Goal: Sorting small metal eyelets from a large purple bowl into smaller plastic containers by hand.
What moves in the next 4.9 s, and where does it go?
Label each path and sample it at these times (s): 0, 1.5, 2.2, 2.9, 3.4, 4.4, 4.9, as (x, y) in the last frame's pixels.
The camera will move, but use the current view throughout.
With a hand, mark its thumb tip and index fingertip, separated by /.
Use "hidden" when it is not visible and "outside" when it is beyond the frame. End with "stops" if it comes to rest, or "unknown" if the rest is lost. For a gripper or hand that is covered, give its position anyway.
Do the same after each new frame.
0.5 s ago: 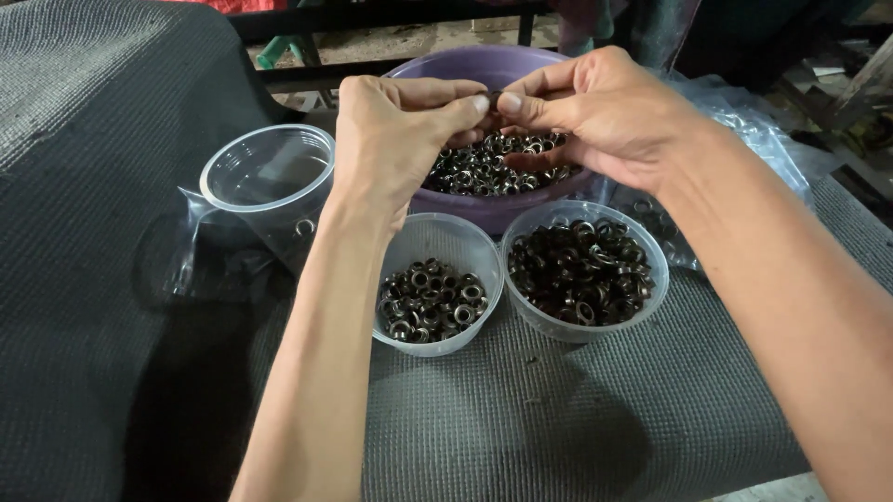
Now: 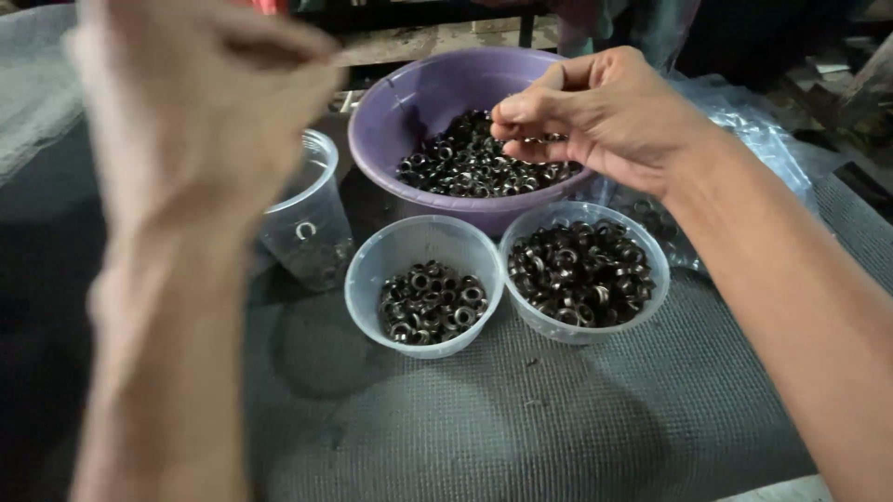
left hand: (343, 68)/(336, 55) (477, 134)/(452, 143) (469, 201)/(465, 221) (487, 153)/(485, 122) (496, 136)/(500, 122) (484, 119)/(489, 123) (444, 184)/(450, 134)
right hand: (500, 110)/(513, 116) (337, 67)/(330, 69) (489, 177)/(480, 161) (488, 135)/(486, 124) (505, 128)/(496, 96) (493, 135)/(483, 117) (486, 188)/(468, 178)

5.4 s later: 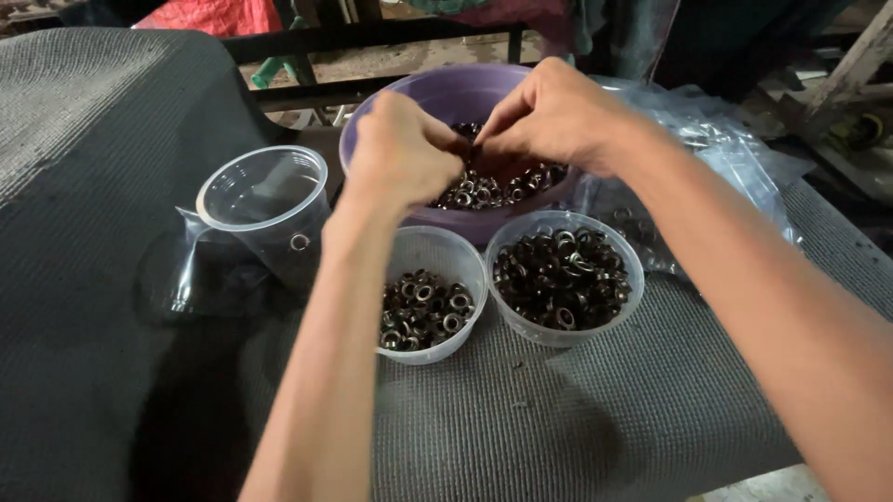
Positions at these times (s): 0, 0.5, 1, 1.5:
left hand: (442, 170)/(465, 152) (471, 140)/(464, 130) (297, 152)/(280, 147) (354, 121)/(366, 113)
right hand: (478, 158)/(474, 154) (481, 136)/(477, 126) (482, 159)/(475, 147) (425, 212)/(420, 184)

